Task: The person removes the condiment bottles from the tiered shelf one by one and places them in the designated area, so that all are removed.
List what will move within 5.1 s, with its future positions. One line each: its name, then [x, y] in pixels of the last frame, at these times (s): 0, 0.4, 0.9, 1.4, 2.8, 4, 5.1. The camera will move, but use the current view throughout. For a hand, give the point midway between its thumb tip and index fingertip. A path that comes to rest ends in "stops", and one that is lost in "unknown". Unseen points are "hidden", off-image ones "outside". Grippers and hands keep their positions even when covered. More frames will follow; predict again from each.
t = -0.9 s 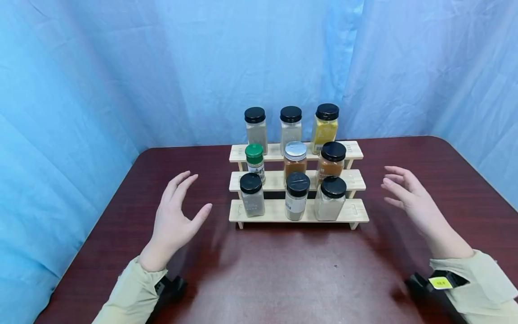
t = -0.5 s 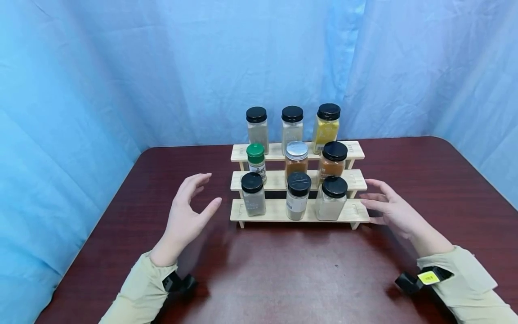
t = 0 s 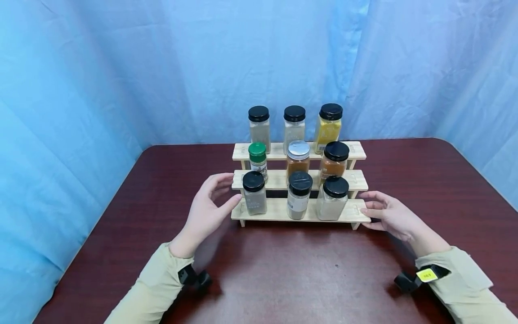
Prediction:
square jar of gray spice with black lid: [255, 193] [255, 193] [255, 193] [253, 194] [199, 172] [218, 164] [219, 162]
left hand: [242, 185] [255, 185] [259, 187] [257, 188] [198, 164] [220, 156] [220, 154]

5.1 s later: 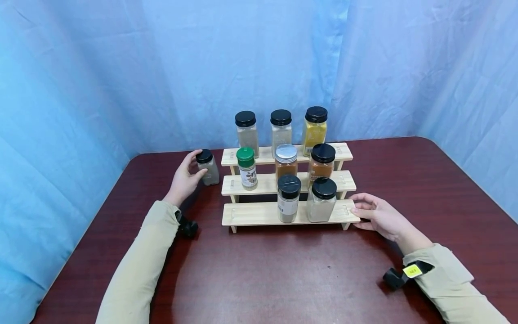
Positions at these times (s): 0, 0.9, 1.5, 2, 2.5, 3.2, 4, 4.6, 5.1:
left hand: [209, 159] [196, 151] [208, 158] [232, 165] [262, 173] [288, 187] [294, 194] stops

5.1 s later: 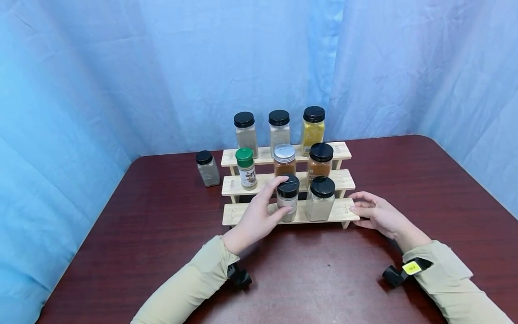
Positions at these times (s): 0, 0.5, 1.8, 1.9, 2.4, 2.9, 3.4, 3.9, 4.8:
round white-labeled shaker with black lid: [287, 198] [286, 201] [237, 198] [229, 197] [194, 186] [180, 181] [178, 177] [180, 172] [182, 169]
left hand: [294, 192] [292, 193] [239, 194] [230, 192] [195, 181] [182, 175] [181, 170] [183, 164] [185, 162]

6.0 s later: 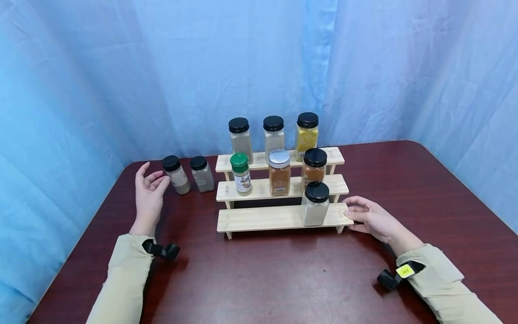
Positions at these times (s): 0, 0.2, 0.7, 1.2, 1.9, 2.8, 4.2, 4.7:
left hand: [165, 169] [168, 171] [178, 170] [204, 170] [261, 177] [299, 185] [319, 198] [318, 196]

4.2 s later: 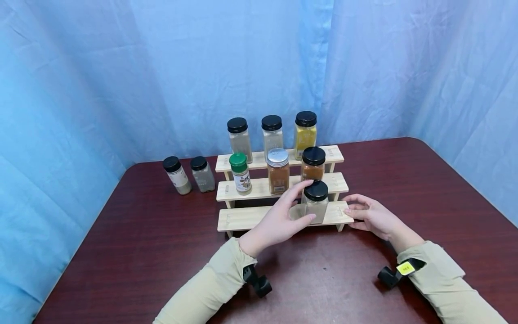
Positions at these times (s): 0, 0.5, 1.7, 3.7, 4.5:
square jar of cream powder with black lid: [315, 202] [315, 203] [313, 206] [188, 189] [153, 191]
left hand: [318, 197] [317, 195] [317, 199] [183, 186] [152, 184]

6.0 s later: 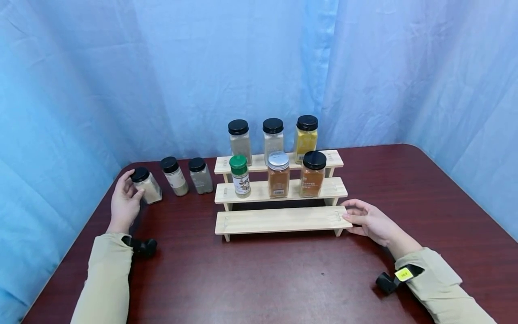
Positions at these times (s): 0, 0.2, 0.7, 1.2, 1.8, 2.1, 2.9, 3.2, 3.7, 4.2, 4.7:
left hand: [144, 179] [145, 178] [146, 175] [145, 173] [135, 166] [138, 162] [180, 159] [201, 159] [226, 164] [236, 167] [242, 168]

